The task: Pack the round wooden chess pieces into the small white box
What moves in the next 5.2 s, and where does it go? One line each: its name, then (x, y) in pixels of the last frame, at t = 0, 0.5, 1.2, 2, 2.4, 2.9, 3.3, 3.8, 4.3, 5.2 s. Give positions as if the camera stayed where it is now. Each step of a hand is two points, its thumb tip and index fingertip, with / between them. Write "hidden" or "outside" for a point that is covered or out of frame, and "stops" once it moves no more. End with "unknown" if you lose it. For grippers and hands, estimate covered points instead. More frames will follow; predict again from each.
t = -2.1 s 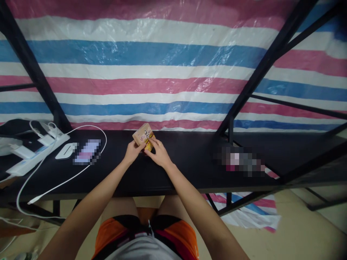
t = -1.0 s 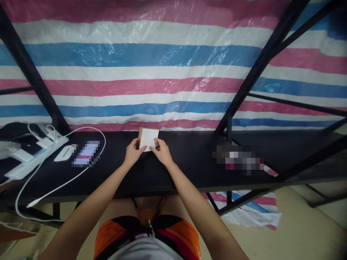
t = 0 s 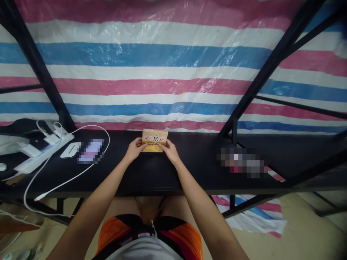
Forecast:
small white box of chess pieces: (154, 142) (155, 142) (155, 146) (153, 153) stops
yellow-brown printed box lid: (155, 140) (155, 152) (156, 144) (153, 149) (153, 149) (156, 142) (158, 137) (154, 137) stops
left hand: (148, 145)/(146, 142) (144, 144)/(146, 141) (146, 142)/(145, 130) (149, 148)/(146, 147) (143, 141)/(143, 144) (145, 142)/(145, 140) (146, 144)/(145, 135) (143, 140)/(144, 136) (146, 143)/(144, 138) (146, 144)/(146, 142)
right hand: (160, 145)/(160, 142) (162, 146)/(160, 140) (160, 143)/(155, 145) (161, 144)/(160, 148) (162, 143)/(159, 145) (166, 140)/(164, 140) (169, 139)/(167, 135) (164, 140)/(164, 135) (164, 140)/(162, 140) (163, 142)/(159, 146)

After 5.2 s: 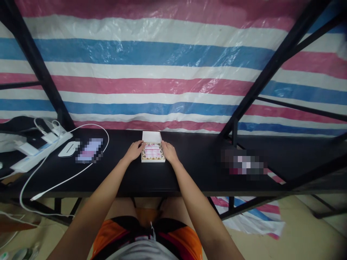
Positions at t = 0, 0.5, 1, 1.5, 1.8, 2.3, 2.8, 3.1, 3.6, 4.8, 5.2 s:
folded pink and white paper chessboard: (153, 151) (153, 151) (166, 143) (169, 144) (167, 141) stops
right hand: (162, 142)/(158, 146) (157, 148)/(161, 141) (174, 143)/(177, 140) (171, 148)/(170, 147) (169, 149)/(166, 145) (169, 145)/(167, 142) (161, 146)/(160, 143) (160, 146)/(160, 144) (159, 146)/(160, 145) (169, 144)/(169, 143) (166, 147)/(164, 147)

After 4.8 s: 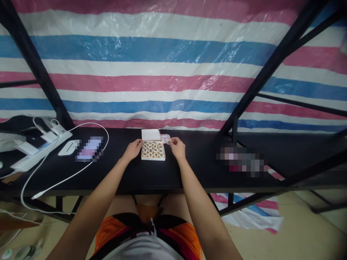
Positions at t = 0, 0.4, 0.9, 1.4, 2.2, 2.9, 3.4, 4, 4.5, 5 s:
round wooden chess piece: hidden hidden hidden (161, 148) (169, 147) stops
round wooden chess piece: hidden hidden hidden hidden hidden (162, 150) (173, 142) (170, 145) stops
right hand: (169, 142)/(169, 141) (165, 145)/(164, 145) (164, 145)/(162, 144) (159, 147)/(159, 145) (171, 146)/(170, 147) (162, 151)/(160, 149) (172, 142)/(172, 142) (172, 146)/(171, 145) (170, 148)/(170, 145) (170, 148)/(170, 144)

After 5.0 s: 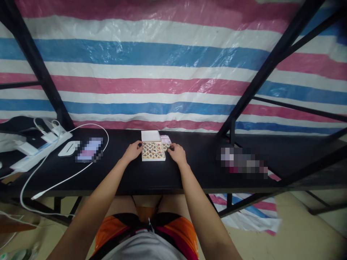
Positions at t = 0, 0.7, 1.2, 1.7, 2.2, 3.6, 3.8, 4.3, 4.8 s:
round wooden chess piece: hidden (159, 153) (168, 150) (170, 147) (169, 147) (169, 149) (169, 148) hidden hidden
right hand: (169, 149)/(170, 145) (157, 153)/(156, 152) (167, 146)/(166, 147) (172, 146)/(170, 147) (170, 147)/(168, 148) (173, 149)/(171, 150) (173, 148)/(171, 149) (166, 148)/(163, 147) (155, 154)/(153, 153)

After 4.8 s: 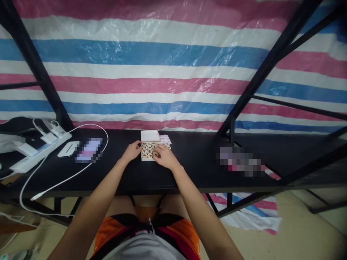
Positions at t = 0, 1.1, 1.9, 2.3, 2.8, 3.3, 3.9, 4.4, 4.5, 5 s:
round wooden chess piece: (155, 152) (177, 147) (172, 145) stops
round wooden chess piece: hidden hidden hidden hidden hidden hidden (156, 150) (180, 146) (179, 148) (175, 148)
right hand: (154, 154)/(153, 153) (177, 147)/(175, 147) (177, 151)/(171, 144) (176, 151)/(171, 143) (176, 150)/(171, 146) (161, 149)/(159, 147) (155, 154)/(154, 151) (179, 147)/(179, 146) (178, 149)/(178, 148) (178, 149)/(175, 148)

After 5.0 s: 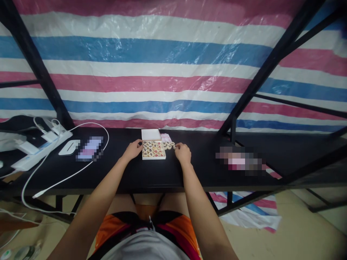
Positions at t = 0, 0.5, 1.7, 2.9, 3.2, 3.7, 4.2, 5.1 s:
round wooden chess piece: hidden hidden (151, 153) (153, 148) (179, 143) stops
right hand: (178, 148)/(176, 147) (177, 148)/(176, 146) (150, 153)/(149, 151) (154, 149)/(152, 147) (178, 146)/(176, 142) (180, 149)/(175, 143) (179, 147)/(175, 142) (156, 151)/(155, 150)

